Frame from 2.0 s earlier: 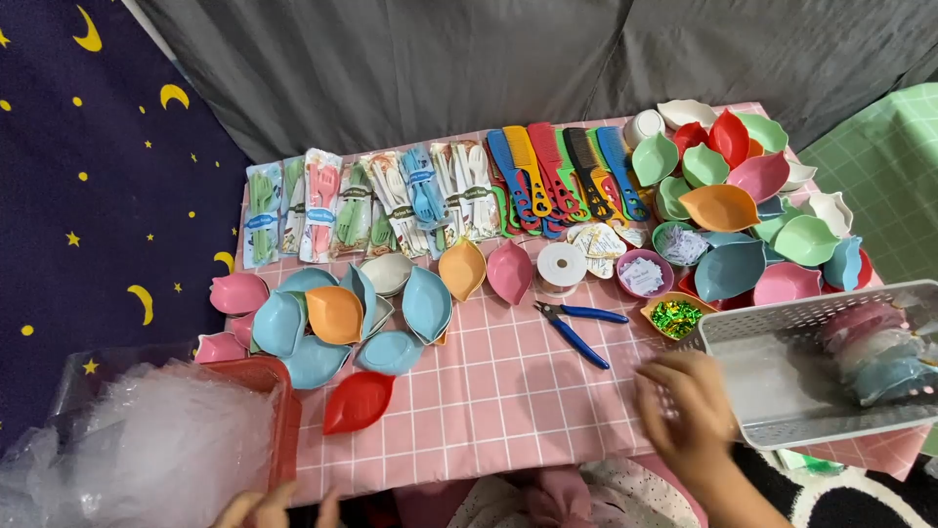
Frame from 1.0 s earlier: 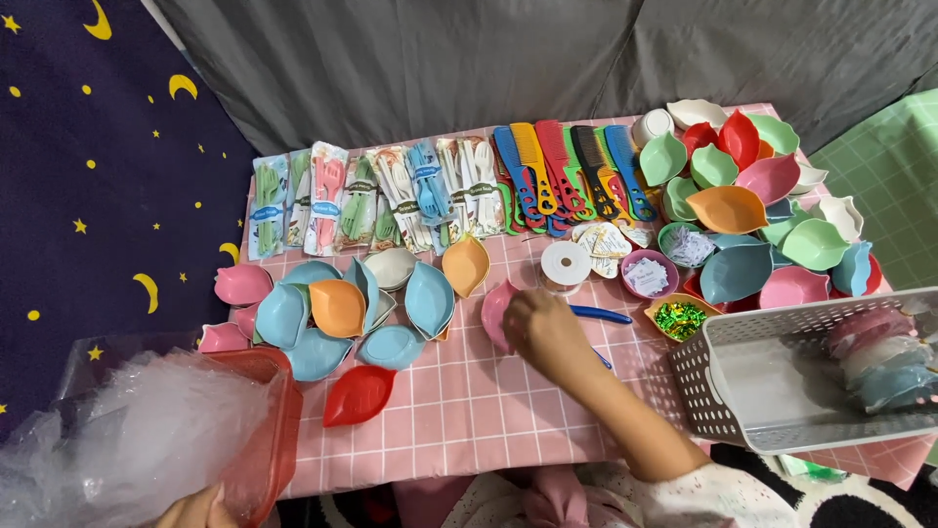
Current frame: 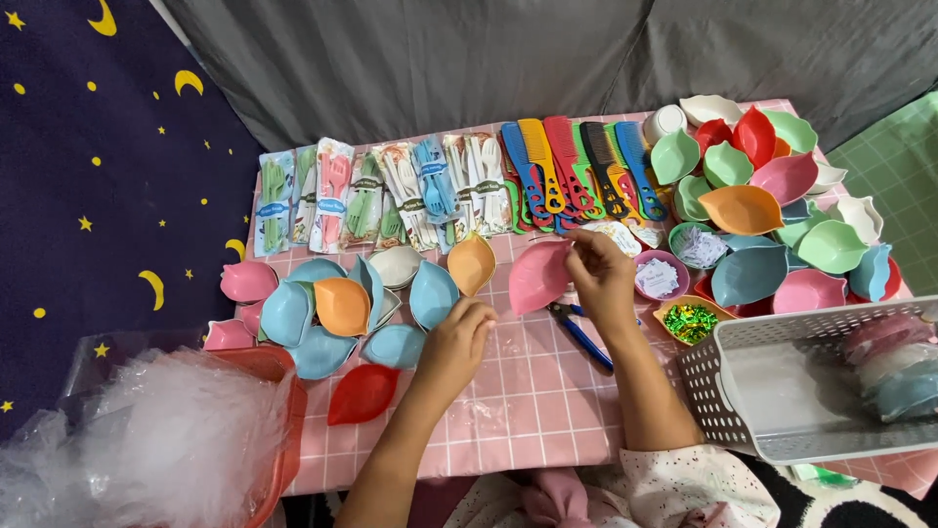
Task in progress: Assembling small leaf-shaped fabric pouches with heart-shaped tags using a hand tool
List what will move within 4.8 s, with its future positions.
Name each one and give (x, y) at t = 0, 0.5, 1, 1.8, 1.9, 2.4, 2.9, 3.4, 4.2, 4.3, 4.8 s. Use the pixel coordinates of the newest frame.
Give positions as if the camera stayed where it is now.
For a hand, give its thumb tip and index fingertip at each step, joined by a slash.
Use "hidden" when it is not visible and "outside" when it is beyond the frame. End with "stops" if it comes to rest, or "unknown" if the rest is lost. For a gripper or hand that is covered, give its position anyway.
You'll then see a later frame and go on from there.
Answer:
pink leaf-shaped dish: (538, 276) (537, 275) (515, 301) (510, 341) (509, 339) (514, 331) stops
small clear plastic bag: (495, 346) (501, 358) (494, 372) (510, 373) (510, 372) (514, 356) (512, 354) stops
heart-shaped paper tag: hidden hidden hidden hidden hidden hidden hidden hidden (624, 212) (595, 213) (548, 241)
left hand: (489, 324)/(493, 323) (499, 316)/(502, 318) (498, 304)/(483, 280) (503, 322)/(508, 299) (499, 317)/(505, 296) (498, 307)/(513, 305) (496, 308)/(511, 309) (496, 311)/(510, 311) (493, 303)/(506, 306) stops
right hand: (573, 254)/(566, 236) (573, 254)/(566, 236) (538, 276)/(528, 261) (517, 295)/(512, 297) (512, 315)/(510, 295) (519, 284)/(514, 278) (642, 232)/(644, 218) (646, 242)/(639, 235) (647, 211)/(647, 202) (604, 224)/(610, 219) (548, 260)/(536, 240)

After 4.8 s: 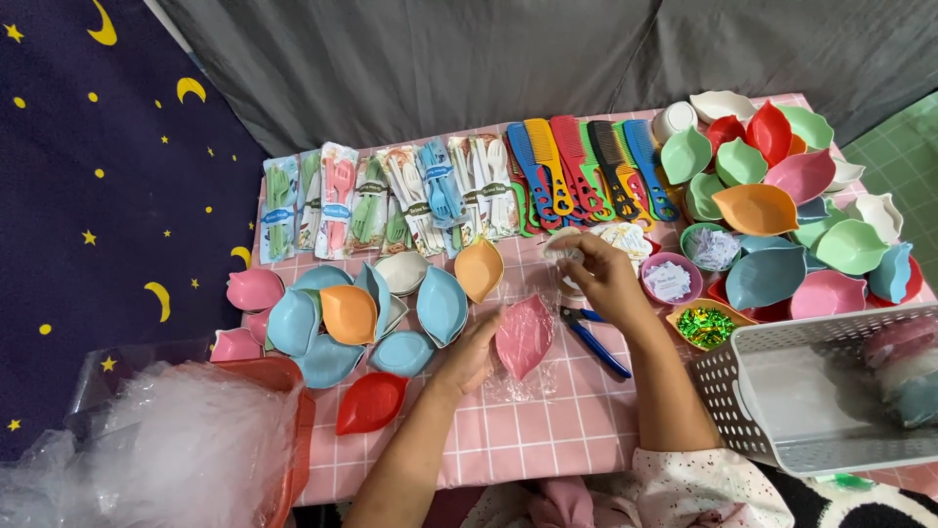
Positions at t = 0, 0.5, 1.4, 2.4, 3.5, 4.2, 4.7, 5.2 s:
pink leaf-shaped dish: (525, 336) (527, 339) (523, 344) (518, 330) (531, 382) (530, 377) (525, 376) (528, 387)
small clear plastic bag: (523, 353) (526, 357) (523, 356) (518, 333) (536, 375) stops
heart-shaped paper tag: (560, 246) (553, 275) (523, 318) (519, 334) (524, 387) (523, 382) (518, 381) (521, 391)
left hand: (504, 306)/(517, 311) (497, 314)/(508, 318) (501, 303)/(517, 304) (496, 298)/(512, 286) (527, 331)/(543, 336) (527, 329)/(537, 329) (527, 332)/(529, 324) (525, 338)/(530, 339)
right hand: (560, 266)/(547, 246) (562, 274)/(554, 270) (522, 306)/(528, 309) (518, 299)/(512, 285) (536, 335)/(525, 320) (536, 313)/(529, 324) (537, 325)/(532, 317) (534, 330)/(523, 317)

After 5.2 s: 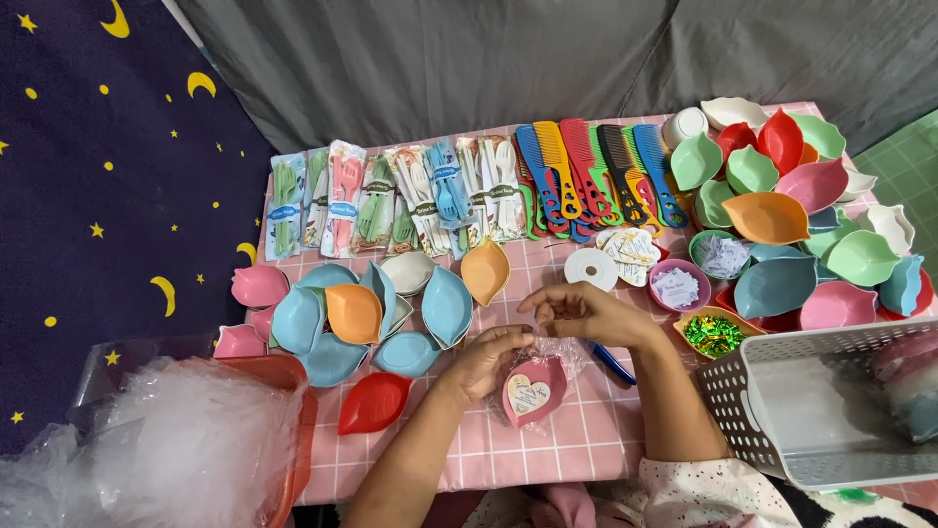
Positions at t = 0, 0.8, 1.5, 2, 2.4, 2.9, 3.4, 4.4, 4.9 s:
pink leaf-shaped dish: (533, 390) (537, 365) (550, 336) (545, 341) (539, 346) (539, 341) (539, 345) (534, 343) (521, 340)
small clear plastic bag: (536, 381) (537, 359) (550, 330) (547, 334) (541, 338) (540, 333) (539, 338) (534, 335) (522, 334)
heart-shaped paper tag: (526, 395) (536, 370) (547, 340) (543, 344) (535, 350) (536, 344) (540, 351) (530, 347) (521, 344)
left hand: (531, 341)/(536, 342) (518, 329)/(516, 329) (527, 296)/(527, 297) (540, 308)/(532, 295) (535, 304)/(531, 300) (520, 299)/(520, 297) (510, 293)/(511, 292) (513, 292)/(515, 295) (527, 299)/(531, 288)
right hand: (542, 333)/(531, 320) (536, 331)/(529, 324) (537, 297)/(529, 294) (538, 294)/(529, 284) (536, 295)/(528, 283) (528, 305)/(525, 299) (523, 302)/(517, 301) (524, 301)/(522, 300) (533, 305)/(520, 281)

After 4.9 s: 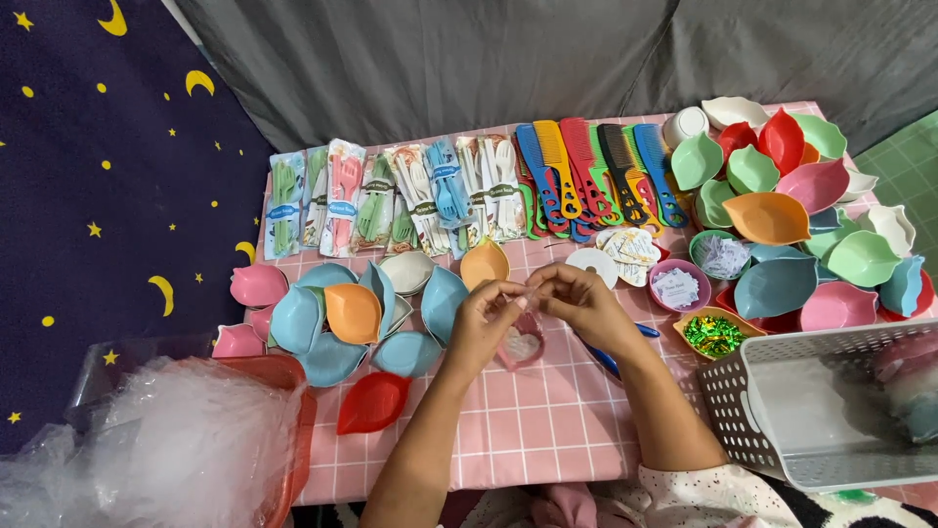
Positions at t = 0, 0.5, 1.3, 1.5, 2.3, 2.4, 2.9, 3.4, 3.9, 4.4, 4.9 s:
pink leaf-shaped dish: (520, 342) (527, 364) (524, 364) (524, 365) (531, 333) (530, 331) (530, 339) (532, 338) (521, 349) (522, 355) (537, 327)
small clear plastic bag: (522, 336) (529, 356) (527, 356) (526, 358) (531, 330) (530, 328) (528, 334) (532, 333) (522, 346) (522, 352) (537, 324)
heart-shaped paper tag: (520, 346) (529, 376) (520, 376) (520, 379) (532, 346) (533, 337) (535, 353) (536, 351) (517, 362) (517, 371) (529, 343)
blue-handled cutting pliers: (605, 349) (605, 349) (605, 349) (605, 349) (605, 349) (605, 349) (605, 349) (605, 349) (596, 336) (596, 346) (635, 324)
left hand: (527, 301)/(531, 290) (531, 305)/(536, 304) (536, 313)/(550, 308) (536, 306)/(557, 313) (513, 293)/(524, 293) (512, 292)/(523, 291) (510, 294)/(523, 298) (519, 295)/(531, 298) (525, 301)/(532, 305) (538, 302)/(540, 306) (558, 278)/(559, 279)
right hand: (533, 307)/(519, 282) (528, 317)/(525, 306) (546, 306)/(544, 301) (543, 308)/(539, 305) (533, 337)/(549, 284) (516, 373)/(537, 289) (521, 372)/(535, 309) (520, 366)/(540, 310) (597, 374)/(611, 324) (598, 386)/(620, 327) (625, 346)/(633, 301)

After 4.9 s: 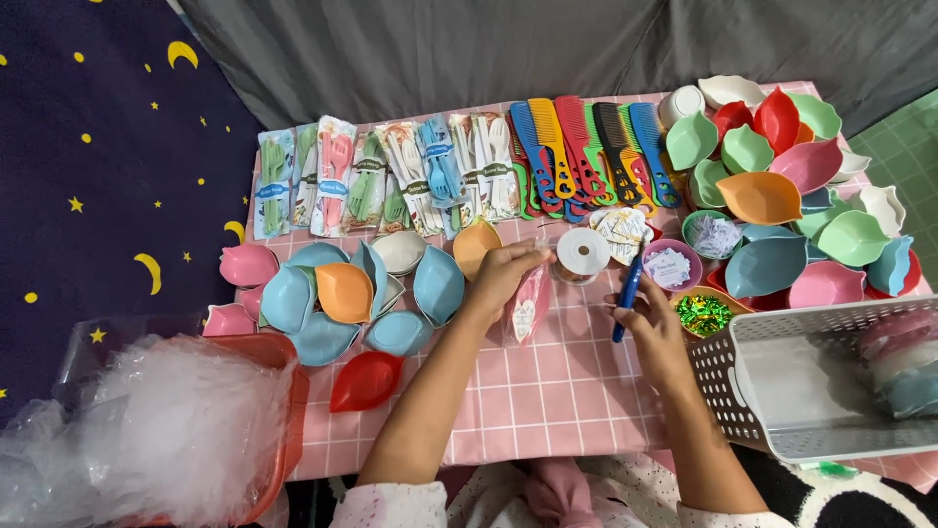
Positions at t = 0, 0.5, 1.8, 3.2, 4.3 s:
pink leaf-shaped dish: (531, 302) (541, 350) (500, 335) hidden (502, 334)
small clear plastic bag: (531, 299) (544, 345) (503, 335) hidden (502, 334)
heart-shaped paper tag: (523, 318) (531, 360) (501, 351) hidden (504, 345)
blue-handled cutting pliers: (629, 289) (619, 263) (582, 314) (567, 286) (563, 285)
left hand: (552, 253)/(553, 254) (577, 313)/(579, 312) (513, 281)/(519, 285) (534, 296)/(532, 297) (520, 281)/(521, 288)
right hand: (617, 320)/(627, 276) (605, 286)/(614, 249) (583, 339)/(575, 340) (570, 320)/(562, 301) (571, 315)/(568, 321)

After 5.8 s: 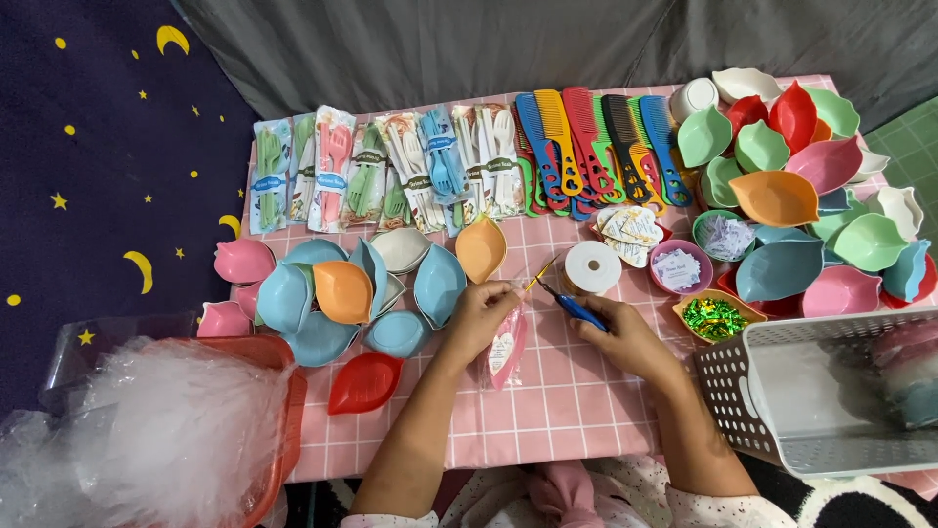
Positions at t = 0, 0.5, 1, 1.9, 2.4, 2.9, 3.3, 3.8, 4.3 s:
right hand: (573, 326)/(563, 313) (569, 328)/(566, 319) (563, 323)/(570, 310) (559, 324)/(564, 306) (562, 324)/(556, 304) (556, 313)/(556, 323) (559, 314)/(561, 320) (557, 313)/(562, 319) (548, 318)/(561, 318)

